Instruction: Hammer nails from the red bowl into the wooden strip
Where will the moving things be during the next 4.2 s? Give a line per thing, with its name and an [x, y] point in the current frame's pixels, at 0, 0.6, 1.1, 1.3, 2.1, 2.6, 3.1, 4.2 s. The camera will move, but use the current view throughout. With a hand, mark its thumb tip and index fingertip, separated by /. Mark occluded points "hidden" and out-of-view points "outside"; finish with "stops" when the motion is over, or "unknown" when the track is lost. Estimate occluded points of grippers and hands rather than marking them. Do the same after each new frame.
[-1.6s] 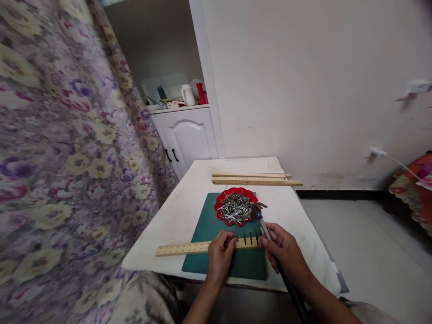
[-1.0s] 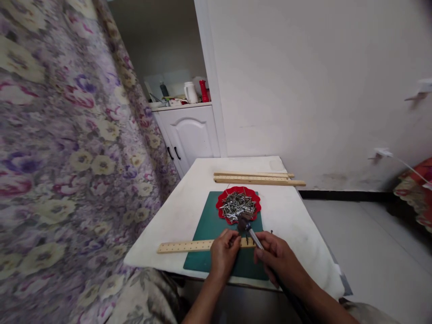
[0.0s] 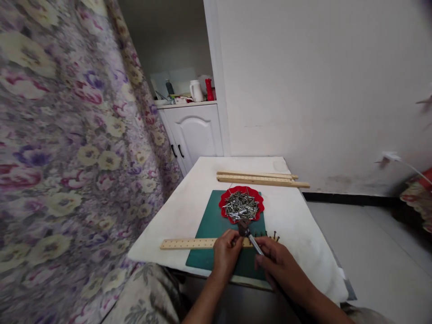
claw hammer with black handle: [269, 266] [277, 255] [280, 254] [282, 255] [284, 259] [283, 260] [282, 262] [270, 272]
steel nail: hidden hidden hidden [234, 205] [236, 238] [239, 241] [241, 242] [242, 243]
left hand: [240, 238]/[243, 241] [231, 213]/[235, 213] [235, 208]/[236, 210] [234, 209]/[237, 209] [237, 237]/[235, 238] [241, 241]/[241, 244] stops
right hand: [255, 255]/[250, 245] [265, 239]/[261, 232] [267, 238]/[263, 232] [268, 239]/[265, 232] [269, 241]/[265, 233] [268, 242]/[264, 233] [266, 245]/[262, 237] [258, 267]/[252, 254]

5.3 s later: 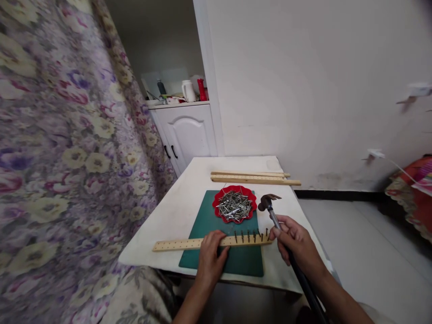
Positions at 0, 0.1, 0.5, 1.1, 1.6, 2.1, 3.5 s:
claw hammer with black handle: [287, 249] [286, 250] [285, 250] [276, 248] [274, 248] [271, 246] [259, 251]
wooden strip with holes and nails: [213, 242] [213, 242] [207, 247] [192, 267] [209, 277] [209, 275] [216, 268]
steel nail: [236, 237] [236, 237] [229, 239] [222, 250] hidden hidden hidden
steel nail: [236, 240] [236, 240] [230, 242] [223, 253] hidden hidden hidden
left hand: [226, 246]/[227, 238] [226, 246]/[226, 236] [219, 249]/[220, 242] [210, 264]/[212, 257] [212, 278]/[213, 270] [212, 256]/[213, 261] [237, 231]/[238, 235]
right hand: [275, 226]/[271, 219] [272, 228]/[269, 221] [272, 227]/[268, 220] [264, 228]/[261, 221] [261, 228]/[259, 221] [260, 228]/[256, 221] [248, 244]/[242, 235]

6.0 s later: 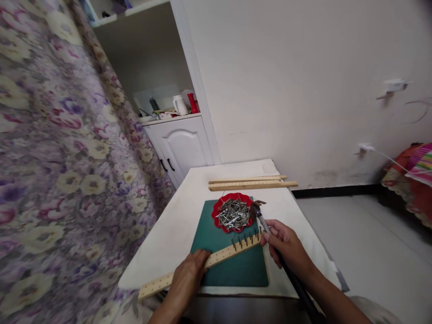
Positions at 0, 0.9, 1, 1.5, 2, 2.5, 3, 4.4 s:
claw hammer with black handle: [279, 253] [275, 248] [275, 249] [278, 250] [278, 249] [277, 246] [273, 246] [268, 259]
steel nail: hidden [231, 240] [231, 241] [228, 238] [222, 243] hidden hidden hidden
left hand: [203, 268]/[212, 262] [230, 242]/[229, 243] [230, 242]/[229, 243] [225, 242]/[226, 243] [215, 246]/[216, 248] [221, 216]/[223, 218] [222, 209]/[223, 212] [246, 248]/[243, 243]
right hand: [265, 232]/[261, 226] [264, 231]/[261, 227] [264, 231]/[261, 226] [264, 230]/[262, 226] [264, 230]/[262, 226] [264, 228]/[262, 224] [261, 229]/[259, 225] [252, 241]/[252, 231]

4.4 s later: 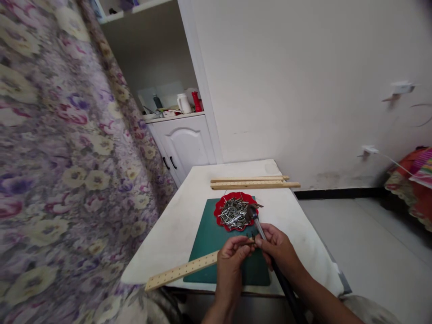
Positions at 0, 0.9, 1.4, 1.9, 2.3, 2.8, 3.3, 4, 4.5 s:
claw hammer with black handle: [271, 257] [272, 263] [270, 263] [258, 274] [256, 271] [255, 274] [278, 250] [283, 243] [282, 240]
wooden strip with holes and nails: [211, 258] [211, 258] [213, 260] [212, 261] [212, 261] [212, 262] [212, 260] [219, 252] [218, 252]
steel nail: [249, 244] [229, 247] [231, 247] [230, 249] [230, 249] [230, 250] [230, 246] [236, 243] [237, 241]
left hand: [249, 246]/[246, 241] [228, 248]/[230, 251] [229, 246]/[232, 249] [229, 246]/[230, 253] [229, 247]/[231, 254] [229, 248]/[230, 255] [224, 261]/[224, 251] [226, 239]/[228, 235] [236, 205]/[237, 209]
right hand: [256, 239]/[254, 229] [256, 242]/[254, 233] [254, 244]/[252, 235] [242, 262]/[237, 253] [239, 261]/[235, 251] [239, 265]/[233, 254] [264, 233]/[261, 225] [273, 224]/[270, 219] [270, 223]/[267, 219]

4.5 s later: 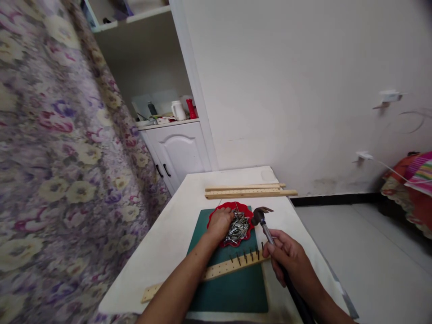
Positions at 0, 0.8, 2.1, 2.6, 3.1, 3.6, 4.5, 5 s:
claw hammer with black handle: [281, 262] [272, 268] [272, 284] [271, 287] [271, 289] [264, 302] [268, 298] [299, 267]
steel nail: hidden [227, 228] [222, 267] [230, 270] [232, 269] [231, 271] [230, 270] [232, 267]
left hand: [232, 218]/[233, 221] [229, 228]/[232, 227] [223, 262]/[223, 261] [231, 266]/[233, 270] [232, 265]/[235, 270] [232, 267]/[235, 271] [232, 268]/[235, 271] [220, 275]/[222, 265]
right hand: [267, 242]/[264, 237] [254, 246]/[253, 237] [254, 261]/[252, 249] [253, 263]/[252, 252] [251, 273]/[249, 260] [247, 297]/[241, 279] [248, 288]/[243, 273] [282, 241]/[278, 230]

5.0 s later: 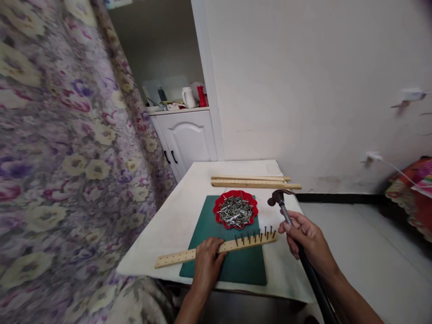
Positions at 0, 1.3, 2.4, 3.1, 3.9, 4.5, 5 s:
claw hammer with black handle: [300, 246] [284, 241] [285, 253] [267, 261] [255, 264] [264, 255] [300, 244]
steel nail: [237, 243] [241, 235] hidden hidden hidden hidden hidden
steel nail: hidden hidden [229, 230] [232, 233] [230, 237] stops
left hand: [224, 251]/[225, 243] [225, 205]/[227, 207] [227, 235]/[231, 234] [233, 236]/[233, 237] [232, 237]/[232, 244] [232, 238]/[234, 240] [219, 221]/[223, 220]
right hand: [286, 223]/[282, 214] [272, 225]/[268, 218] [271, 232]/[267, 224] [252, 249]/[249, 239] [240, 253]/[237, 242] [250, 239]/[249, 231] [291, 214]/[292, 206]

